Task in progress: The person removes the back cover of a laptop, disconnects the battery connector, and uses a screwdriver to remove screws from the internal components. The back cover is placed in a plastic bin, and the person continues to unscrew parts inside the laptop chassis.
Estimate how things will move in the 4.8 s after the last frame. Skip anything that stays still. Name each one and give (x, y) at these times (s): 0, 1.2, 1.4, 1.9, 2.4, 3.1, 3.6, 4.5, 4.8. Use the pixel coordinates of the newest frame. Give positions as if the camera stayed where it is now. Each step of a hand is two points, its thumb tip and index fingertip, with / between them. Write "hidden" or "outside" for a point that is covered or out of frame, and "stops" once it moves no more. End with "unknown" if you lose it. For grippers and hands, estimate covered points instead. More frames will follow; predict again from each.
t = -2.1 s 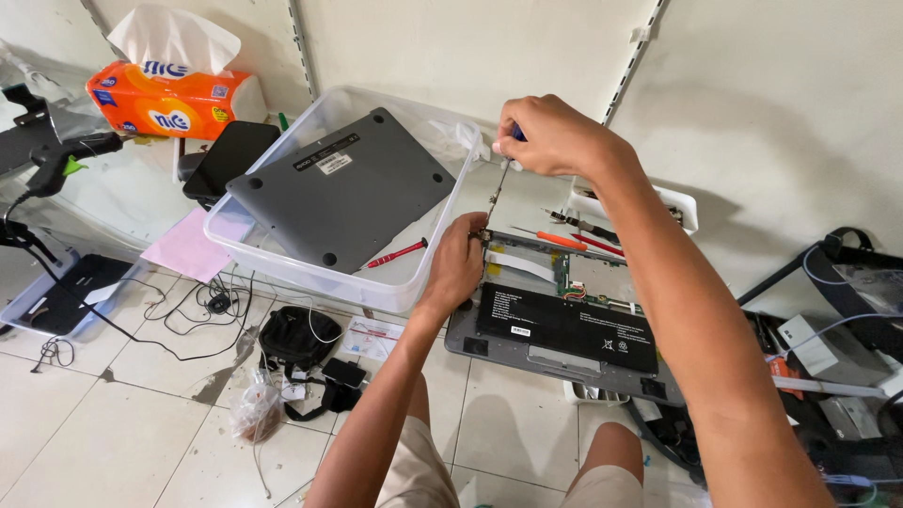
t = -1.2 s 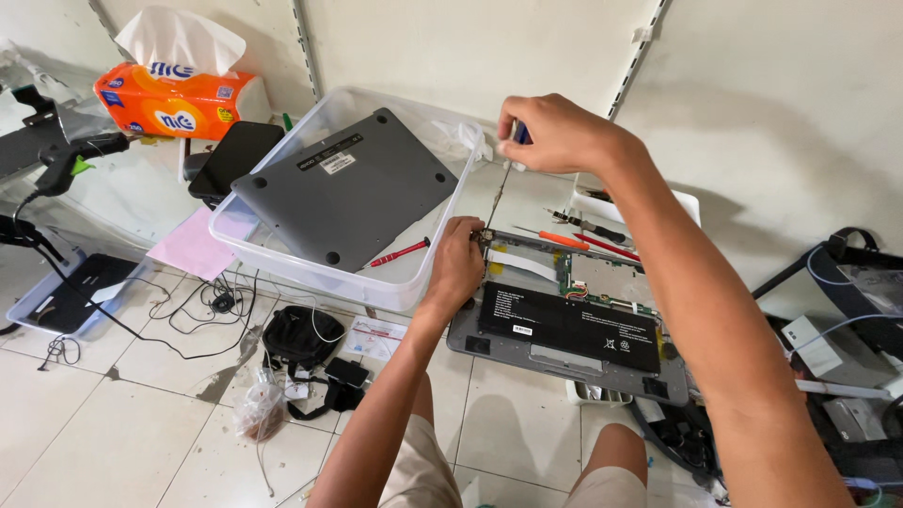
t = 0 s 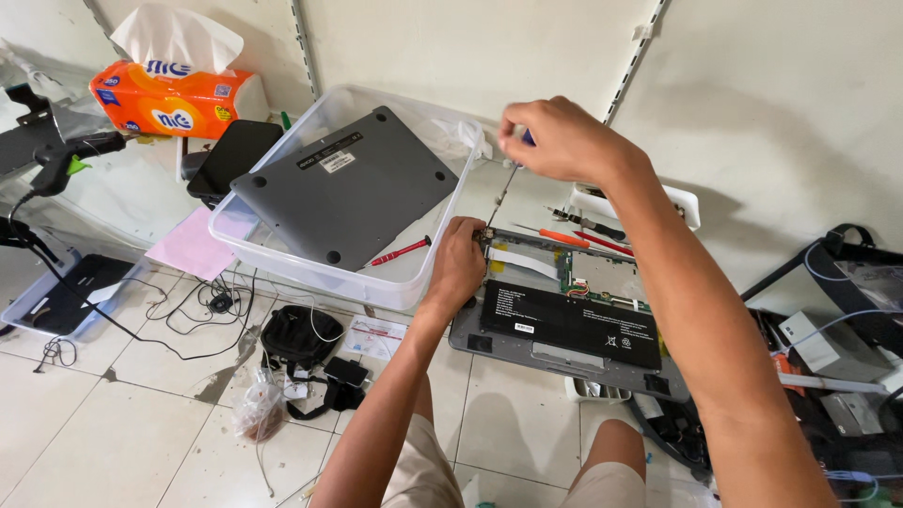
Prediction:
blue-handled screwdriver: (514, 171) (524, 169) (522, 169) (529, 169) (546, 164) (590, 192) (588, 203) (639, 197) (682, 236)
left hand: (467, 244)/(483, 225) (469, 243)/(482, 225) (468, 244)/(482, 225) (470, 239)/(483, 225) (477, 231)/(484, 230) (487, 222)/(489, 235) (518, 220)/(514, 228) (534, 222)/(525, 217) (499, 253)/(497, 234)
right hand: (509, 143)/(512, 151) (514, 136)/(527, 146) (527, 163)/(519, 137) (536, 145)/(531, 142) (564, 143)/(556, 138) (615, 171)/(609, 171) (609, 177)/(599, 181) (673, 178)/(655, 183) (693, 266)/(683, 243)

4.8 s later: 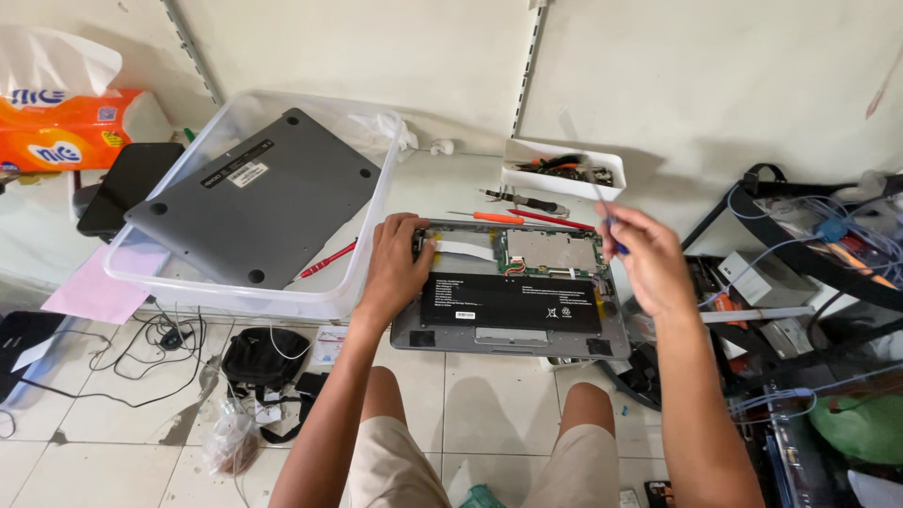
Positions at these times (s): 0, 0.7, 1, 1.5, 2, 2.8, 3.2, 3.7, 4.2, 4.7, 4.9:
blue-handled screwdriver: (601, 202) (611, 217) (605, 237) (601, 238) (591, 214) (586, 221) (585, 220) stops
left hand: (431, 245)/(426, 226) (513, 239)/(519, 230) (563, 240)/(564, 230) (564, 239)/(564, 232) (561, 236)/(561, 233) stops
right hand: (615, 229)/(604, 209) (616, 240)/(609, 241) (610, 246)/(612, 242) (610, 244)/(606, 240) (591, 246)/(591, 241) (592, 242)/(591, 241) (588, 243)/(585, 242) (585, 242)/(583, 239) (585, 242)/(584, 243) (581, 241)/(583, 240) (590, 239)/(581, 237)

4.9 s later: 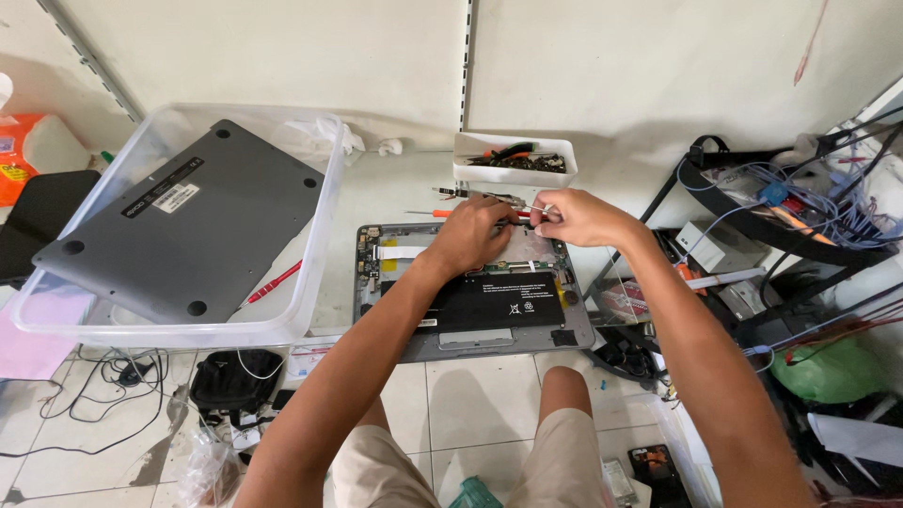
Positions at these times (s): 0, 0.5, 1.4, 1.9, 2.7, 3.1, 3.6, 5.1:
blue-handled screwdriver: (532, 209) (529, 215) (528, 221) (580, 177) (539, 208) (542, 208) (537, 198) (577, 242)
left hand: (512, 229)/(513, 224) (513, 230)/(514, 223) (514, 229)/(518, 222) (531, 228)/(530, 224) (533, 228)/(524, 226) (530, 225)/(521, 220) (528, 211)/(525, 208) (349, 275)/(353, 240)
right hand: (544, 229)/(536, 227) (542, 227)/(542, 222) (543, 228)/(544, 225) (583, 196)/(563, 196) (547, 225)/(546, 217) (548, 225)/(546, 216) (548, 214)/(545, 207) (582, 254)/(580, 246)

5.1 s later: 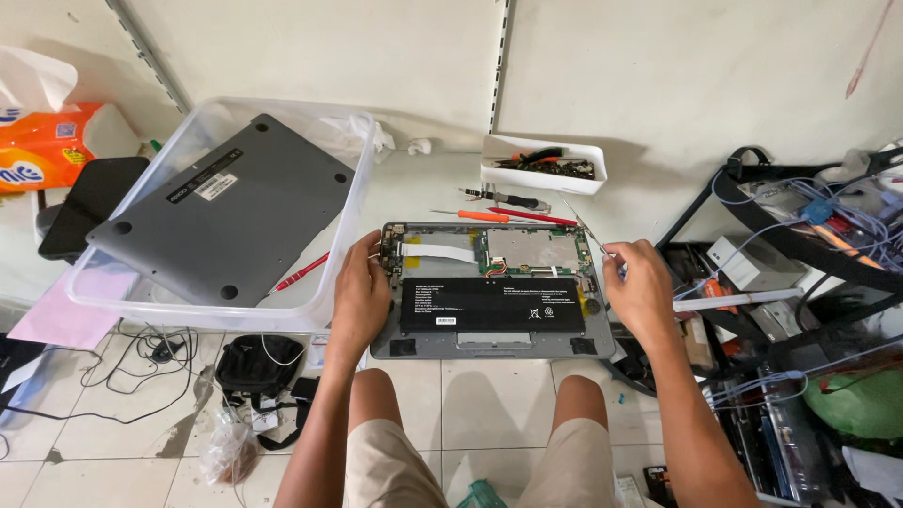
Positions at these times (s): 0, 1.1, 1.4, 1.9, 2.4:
blue-handled screwdriver: (601, 248) (617, 241) (601, 211) (522, 76) (500, 82)
left hand: (372, 267)/(378, 233) (393, 265)/(389, 243) stops
right hand: (605, 260)/(604, 252) (624, 246)/(623, 252) (612, 226)/(612, 229) (519, 100)/(517, 95) (484, 111)/(506, 98)

